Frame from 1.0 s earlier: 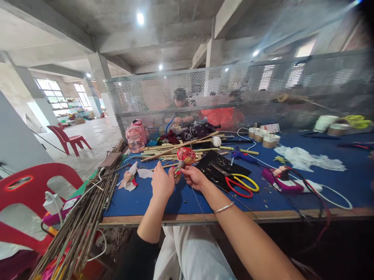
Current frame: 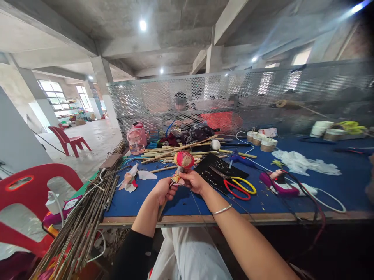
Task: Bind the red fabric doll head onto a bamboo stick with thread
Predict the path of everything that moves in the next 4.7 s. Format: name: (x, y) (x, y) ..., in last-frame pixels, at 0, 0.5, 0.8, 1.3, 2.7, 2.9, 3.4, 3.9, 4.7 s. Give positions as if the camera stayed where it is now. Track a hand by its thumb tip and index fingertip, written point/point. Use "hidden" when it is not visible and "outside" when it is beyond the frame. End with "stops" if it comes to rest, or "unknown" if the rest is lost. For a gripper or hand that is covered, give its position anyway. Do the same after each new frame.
red fabric doll head on bamboo stick: (183, 160) (184, 159) (184, 159) (186, 158) (191, 146) (185, 148) (180, 148) (182, 148) (184, 148)
thin grey thread: (196, 204) (196, 204) (195, 204) (197, 205) (198, 184) (196, 184) (195, 183) (189, 180) (191, 182)
left hand: (173, 176)/(176, 186) (179, 180)/(179, 185) (176, 183)/(176, 190) (179, 172)/(174, 166) (187, 157)/(188, 161) (181, 161)/(181, 166) (174, 163)/(173, 168) (175, 163)/(173, 169) (171, 157)/(178, 168)
right hand: (178, 173)/(177, 174) (178, 173)/(179, 175) (180, 175)/(178, 174) (180, 170)/(182, 173) (185, 156)/(184, 158) (181, 158)/(183, 162) (180, 158)/(185, 163) (184, 153)/(184, 158) (181, 160)/(184, 163)

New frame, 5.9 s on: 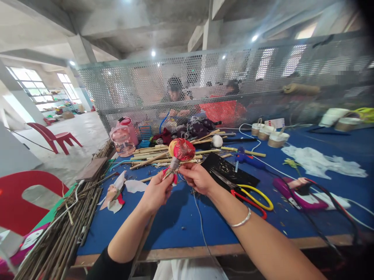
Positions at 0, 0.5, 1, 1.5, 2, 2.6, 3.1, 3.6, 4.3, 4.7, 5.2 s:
red fabric doll head on bamboo stick: (181, 151) (186, 154) (174, 152) (174, 152) (176, 153) (181, 156) (183, 153) (190, 153) (179, 151) (171, 151) (173, 153)
thin grey thread: (199, 214) (199, 214) (200, 214) (199, 214) (200, 212) (199, 224) (200, 219) (203, 217) (201, 213) (200, 214) (198, 215)
right hand: (179, 169)/(182, 172) (178, 170)/(178, 171) (179, 172)/(181, 176) (180, 173)/(181, 178) (178, 174)/(181, 177) (182, 178)/(181, 175) (181, 172)/(180, 170) (184, 174)/(181, 173) (176, 170)/(177, 172) stops

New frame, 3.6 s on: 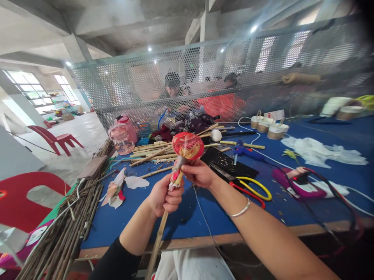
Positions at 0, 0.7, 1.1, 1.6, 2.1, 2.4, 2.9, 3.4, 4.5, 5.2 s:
red fabric doll head on bamboo stick: (187, 148) (176, 146) (169, 147) (170, 149) (174, 150) (180, 153) (173, 156) (168, 159) (167, 164) (176, 159)
thin grey thread: (200, 209) (199, 206) (198, 207) (196, 207) (199, 207) (196, 209) (199, 216) (193, 223) (197, 219) (198, 219)
left hand: (177, 173)/(175, 189) (174, 166)/(175, 175) (168, 165)/(171, 175) (168, 166)/(171, 177) (169, 170)/(170, 181) (170, 172)/(175, 185) (173, 177)/(172, 176) (162, 183)/(165, 190) (165, 187)/(170, 195) (159, 170)/(166, 178)
right hand: (181, 168)/(179, 167) (174, 165)/(175, 167) (173, 167)/(178, 171) (175, 167)/(181, 169) (174, 170)/(177, 169) (176, 172)/(176, 172) (168, 170)/(171, 174) (169, 179)/(176, 183) (170, 184)/(177, 185) (173, 180)/(176, 177)

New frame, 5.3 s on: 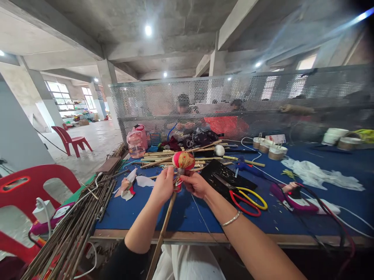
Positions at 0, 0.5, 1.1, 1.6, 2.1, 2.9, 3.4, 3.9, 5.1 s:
red fabric doll head on bamboo stick: (183, 161) (182, 161) (179, 158) (190, 152) (180, 145) (186, 150) (188, 149) (192, 150) (175, 156)
thin grey thread: (199, 212) (200, 212) (198, 211) (201, 202) (201, 189) (194, 193) (195, 188) (192, 182) (204, 199)
left hand: (175, 168)/(178, 177) (179, 181)/(180, 191) (169, 181)/(170, 197) (174, 164)/(179, 168) (175, 159)/(175, 169) (177, 174)/(174, 180) (184, 170)/(181, 165) (180, 165)/(181, 175) (172, 171)/(170, 173)
right hand: (180, 177)/(182, 177) (178, 175)/(180, 179) (182, 180)/(183, 181) (182, 165)/(183, 167) (181, 160)/(184, 165) (183, 166)/(178, 167) (185, 162)/(181, 163) (185, 163)/(181, 165) (177, 171)/(180, 176)

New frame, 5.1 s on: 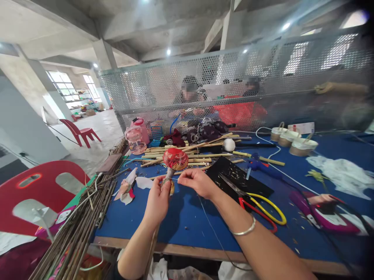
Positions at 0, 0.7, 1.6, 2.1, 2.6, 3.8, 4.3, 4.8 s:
red fabric doll head on bamboo stick: (175, 160) (182, 160) (174, 154) (184, 157) (181, 159) (183, 159) (183, 158) (178, 152)
left hand: (170, 180)/(169, 180) (175, 182)/(177, 193) (171, 177)/(172, 188) (175, 183)/(170, 198) (180, 175)/(172, 164) (173, 187)/(174, 200) (174, 181)/(175, 192) (171, 185)/(165, 202)
right hand: (176, 182)/(180, 186) (179, 182)/(183, 182) (176, 178)/(179, 179) (180, 185)/(179, 181) (174, 179)/(174, 177) (181, 183)/(182, 184) (176, 179)/(176, 177) (179, 184)/(180, 183)

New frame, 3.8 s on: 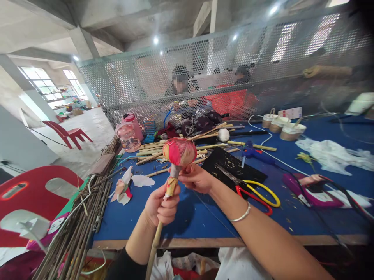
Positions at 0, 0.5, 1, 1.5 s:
red fabric doll head on bamboo stick: (179, 153) (179, 153) (172, 147) (182, 161)
thin grey thread: (206, 207) (211, 207) (207, 212) (206, 226)
left hand: (171, 183)/(172, 196) (171, 178)/(173, 188) (168, 183)/(163, 200) (170, 194)/(173, 197)
right hand: (178, 179)/(179, 179) (173, 175)/(173, 173) (176, 180)/(178, 179) (179, 195)/(173, 192)

